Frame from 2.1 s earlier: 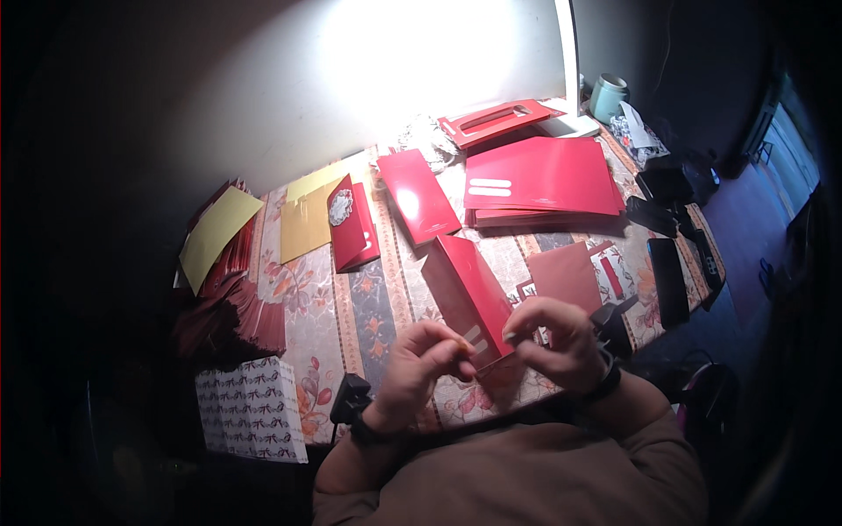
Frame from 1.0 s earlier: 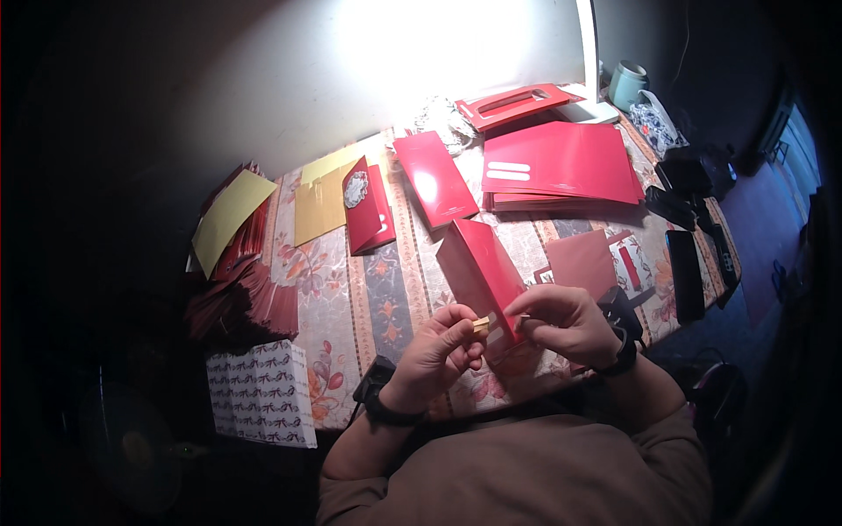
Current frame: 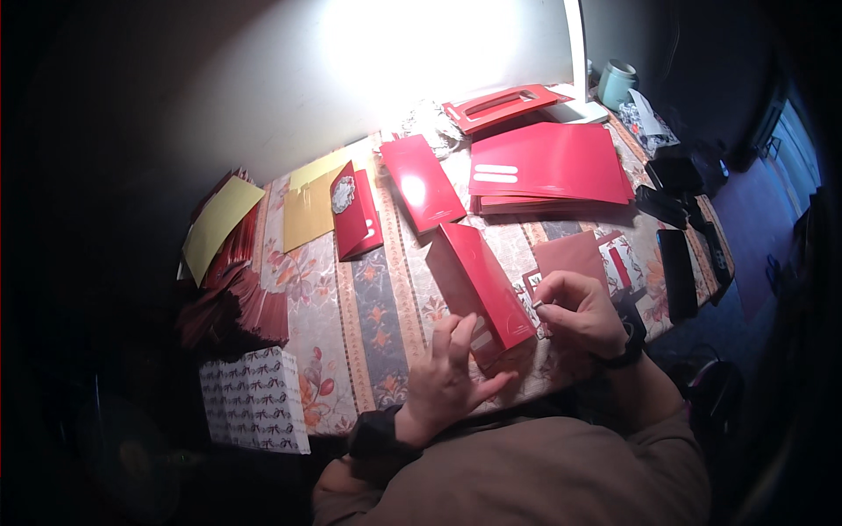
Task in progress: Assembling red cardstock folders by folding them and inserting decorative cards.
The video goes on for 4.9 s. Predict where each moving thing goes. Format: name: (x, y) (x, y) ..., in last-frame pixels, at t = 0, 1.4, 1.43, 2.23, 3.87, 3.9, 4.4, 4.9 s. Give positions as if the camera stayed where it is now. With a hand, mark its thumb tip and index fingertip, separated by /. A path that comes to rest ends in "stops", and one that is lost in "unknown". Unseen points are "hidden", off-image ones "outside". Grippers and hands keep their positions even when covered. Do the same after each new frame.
plain red tri-fold cardstock folder: (482, 289) (410, 328) (411, 328) (351, 322) stops
red card with wreath decoration: (354, 212) (354, 212) (354, 212) (351, 210) (403, 245) (402, 243) (418, 275) (451, 294)
small adhesive foam square: (537, 304) hidden hidden hidden hidden hidden hidden (488, 287)
left hand: (496, 363)/(472, 320) (383, 393)/(392, 372) (386, 393)/(390, 371) (371, 245)/(335, 230) (365, 270)/(348, 246) (367, 271)/(350, 246) (369, 304)/(360, 279) (419, 343)/(415, 315)
right hand: (539, 314)/(539, 305) (507, 396)/(507, 386) (507, 396)/(507, 387) (510, 401)/(505, 395) (444, 330)/(442, 322) (442, 329)/(441, 320) (449, 335)/(448, 327) (494, 293)/(489, 284)

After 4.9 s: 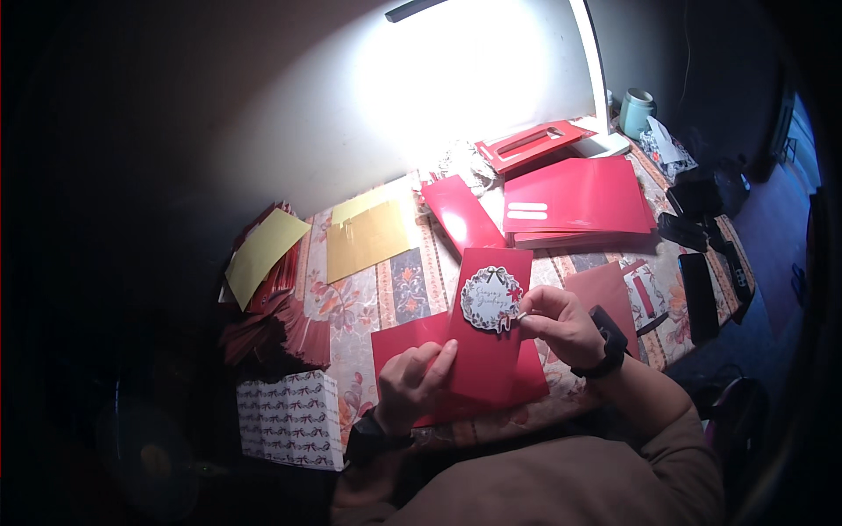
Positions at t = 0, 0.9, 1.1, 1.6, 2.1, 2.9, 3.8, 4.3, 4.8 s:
red card with wreath decoration: (485, 322) (478, 337) (470, 340) (478, 342) (497, 348) (374, 314) (389, 316) stops
small adhesive foam square: (520, 316) (494, 342) (487, 347) (499, 350) (531, 341) (528, 316) (513, 351) (513, 351) (504, 349)
left hand: (455, 368)/(452, 342) (461, 345)/(456, 318) (444, 346)/(444, 320) (468, 352)/(456, 324) (419, 329)/(437, 305) (330, 285)/(333, 274) (506, 353)/(510, 352) (507, 350)/(510, 355) (496, 345)/(499, 351)
right hand: (525, 320)/(520, 312) (497, 352)/(494, 342) (489, 358)/(485, 347) (500, 360)/(495, 346) (529, 346)/(530, 330) (528, 322)/(528, 316) (517, 351)/(522, 352) (516, 355)/(516, 354) (514, 347)/(510, 348)

